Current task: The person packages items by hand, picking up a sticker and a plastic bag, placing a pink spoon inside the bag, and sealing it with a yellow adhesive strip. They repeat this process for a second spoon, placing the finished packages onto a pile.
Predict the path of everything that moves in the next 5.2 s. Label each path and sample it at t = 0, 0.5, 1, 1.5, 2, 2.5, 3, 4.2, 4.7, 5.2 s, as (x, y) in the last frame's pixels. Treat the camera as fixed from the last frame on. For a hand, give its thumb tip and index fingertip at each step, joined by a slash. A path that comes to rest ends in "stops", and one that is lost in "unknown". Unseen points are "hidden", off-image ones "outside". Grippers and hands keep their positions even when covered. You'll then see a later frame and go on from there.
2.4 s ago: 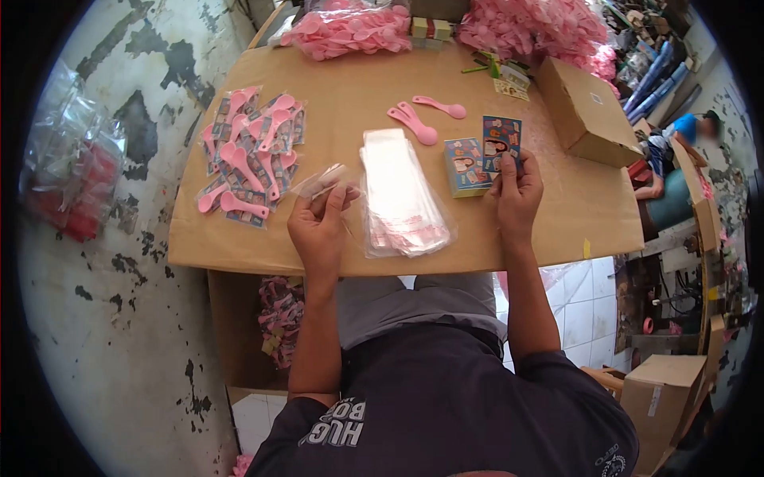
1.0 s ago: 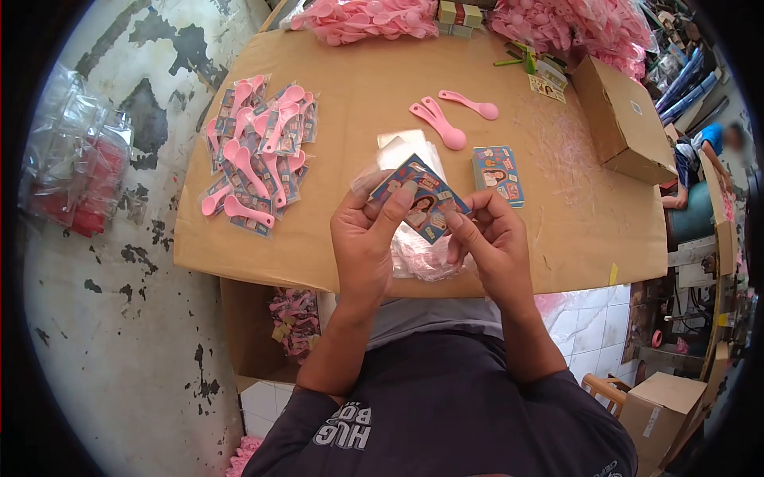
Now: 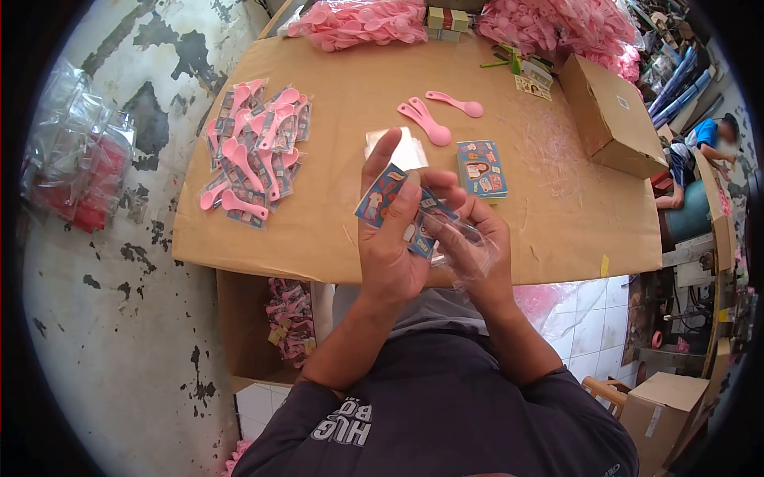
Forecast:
blue illustrated sticker card: (403, 212) (322, 200) (301, 211) (283, 190) (335, 193) (373, 192) (388, 197) (420, 236) (407, 225) (414, 223)
clear plastic bag: (430, 227) (331, 205) (312, 216) (299, 191) (349, 198) (389, 208) (398, 219) (422, 227) (407, 218) (414, 219)
pink plastic spoon: (456, 103) (456, 103) (464, 128) (473, 165) (359, 198) (378, 182) (390, 188) (437, 217) (413, 195) (419, 192)
left hand: (406, 184)/(395, 133) (300, 170)/(310, 156) (277, 182)/(291, 171) (254, 166)/(266, 151) (301, 162)/(323, 145) (360, 160)/(385, 147) (376, 157)/(414, 144) (428, 220)/(419, 161) (413, 196)/(415, 172) (396, 189)/(404, 173)
right hand: (431, 217)/(448, 225) (435, 206)/(443, 204) (437, 90)/(423, 81) (503, 149)/(502, 134) (407, 208)/(404, 200) (420, 219)/(428, 184) (413, 206)/(389, 192) (444, 163)/(443, 145) (522, 156)/(520, 156) (439, 184)/(432, 175)

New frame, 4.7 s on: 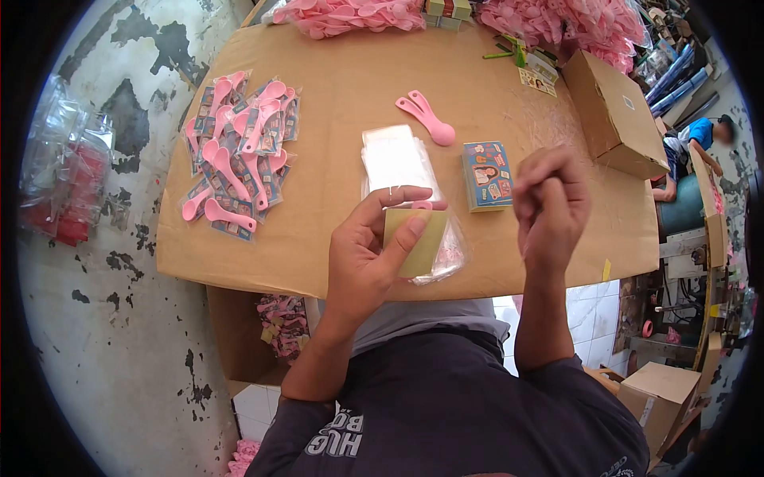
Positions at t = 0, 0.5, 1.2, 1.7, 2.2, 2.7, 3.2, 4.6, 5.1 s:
blue illustrated sticker card: (414, 241) (421, 240) (425, 250) (373, 196) (234, 145) stops
clear plastic bag: (414, 234) (421, 235) (425, 247) (373, 196) (234, 142) stops
pink plastic spoon: (420, 209) (426, 206) (427, 217) (342, 182) (233, 139) stops
blue illustrated sticker card: (488, 174) (488, 174) (488, 174) (488, 174) (488, 174) (499, 164) (493, 158) (421, 204) (423, 203)
clear plastic bag: hidden hidden hidden hidden (404, 203) (386, 195) (331, 194) (332, 169) (348, 184)
left hand: (425, 215)/(425, 185) (405, 206)/(413, 186) (413, 234)/(396, 202) (346, 215)/(332, 179) (333, 191)/(326, 183) (377, 198)/(363, 204) (331, 178)/(329, 167) (378, 191)/(377, 176) (375, 188)/(379, 176)
right hand: (544, 170)/(543, 171) (453, 200)/(444, 189) (456, 232)/(451, 229) (440, 230)/(458, 170) (502, 162)/(519, 149) (500, 161)/(512, 170) (501, 171)/(500, 161) (432, 216)/(428, 209) (435, 213)/(431, 205)

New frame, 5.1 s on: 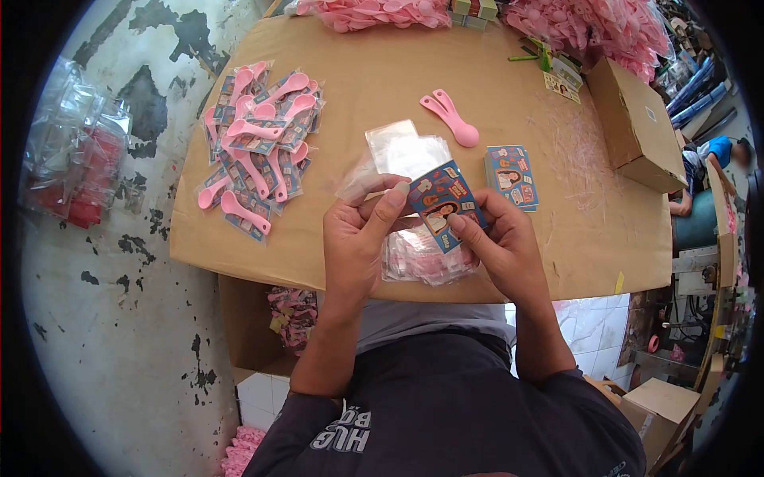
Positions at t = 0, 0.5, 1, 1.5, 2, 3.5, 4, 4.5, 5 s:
blue illustrated sticker card: (446, 206) (436, 211) (425, 199) (419, 199) (403, 215) (304, 226) (292, 234) (284, 208) (334, 198)
clear plastic bag: (370, 181) (391, 197) (390, 164) (382, 168) (426, 224) (336, 231) (323, 234) (306, 210) (362, 214)
pink plastic spoon: (448, 118) (448, 118) (448, 118) (448, 118) (448, 118) (448, 118) (444, 111) (474, 214) (387, 225)
left hand: (397, 187)/(401, 175) (418, 200)/(422, 188) (420, 199)/(422, 180) (411, 203)/(418, 182) (391, 181)/(377, 124) (287, 185)/(314, 170) (285, 200)/(311, 175) (248, 194)/(266, 165) (294, 189)/(321, 159)
right hand: (456, 216)/(452, 207) (454, 226)/(453, 216) (457, 210)/(467, 194) (452, 212)/(458, 195) (435, 225)/(435, 226) (445, 158)/(441, 135) (435, 95)/(433, 86) (502, 207)/(501, 192) (445, 236)/(427, 215)

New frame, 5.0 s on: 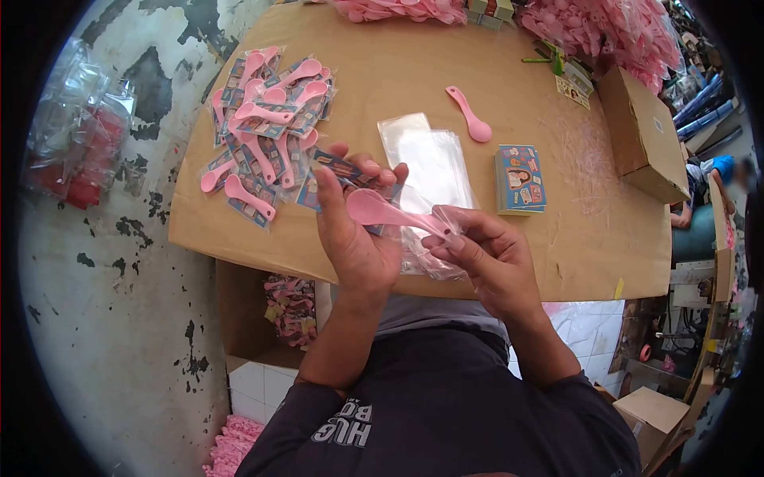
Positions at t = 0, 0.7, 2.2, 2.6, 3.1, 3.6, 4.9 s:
blue illustrated sticker card: (350, 185) (386, 217) (379, 210) (429, 230) (507, 290) (512, 299) (472, 261)
clear plastic bag: (376, 204) (408, 235) (395, 230) (446, 263) (533, 316) (526, 269) (482, 242)
pink plastic spoon: (399, 216) (392, 208) (379, 204) (430, 225) (516, 280) (536, 256) (492, 246)
left hand: (307, 174)/(335, 145) (381, 186)/(405, 165) (360, 172)/(393, 150) (419, 187)/(459, 164) (468, 241)/(496, 210) (528, 278)/(528, 240) (485, 245)/(487, 186)
right hand: (457, 231)/(439, 209) (438, 245)/(452, 227) (642, 200)/(652, 181) (538, 251)/(540, 222) (529, 302)/(536, 287) (524, 293)/(556, 220) (548, 176)/(558, 162)

